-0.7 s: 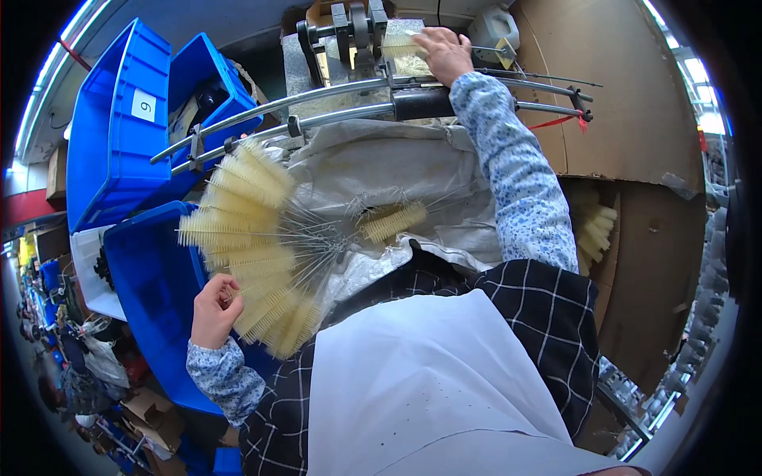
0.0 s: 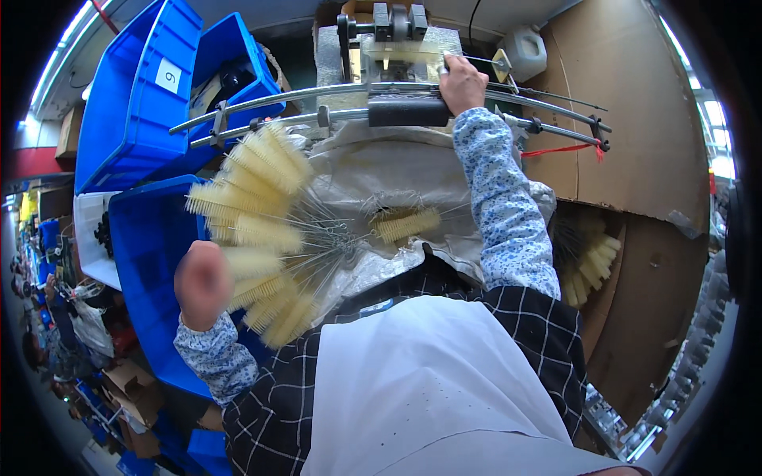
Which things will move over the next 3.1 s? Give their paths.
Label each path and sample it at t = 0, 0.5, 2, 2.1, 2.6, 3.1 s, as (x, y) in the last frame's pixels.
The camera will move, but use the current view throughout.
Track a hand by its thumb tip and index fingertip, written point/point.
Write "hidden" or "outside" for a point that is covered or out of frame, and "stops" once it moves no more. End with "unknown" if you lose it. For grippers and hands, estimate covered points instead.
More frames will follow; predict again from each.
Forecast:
yellow bottle brush with wire handle: (407, 52) (406, 52) (404, 218) stops
yellow bottle brush with wire handle: (248, 262) (227, 277) (435, 60) (434, 60) (441, 54) (406, 52)
yellow bottle brush with wire handle: hidden hidden (263, 262) (263, 262) (269, 252) (240, 249)
sliding metal carriage with black grip: (408, 111) (406, 112) (447, 113) (447, 113) (447, 113) (410, 112)
left hand: (224, 278)/(214, 270) (185, 302)/(165, 303) (252, 278)/(247, 246) (248, 279)/(244, 249) (241, 265)/(241, 248) (198, 275)/(190, 268)
right hand: (444, 72)/(445, 59) (448, 72)/(446, 61) (460, 73)/(451, 60) (458, 73)/(448, 61) (469, 67)/(472, 47) (443, 71)/(445, 58)

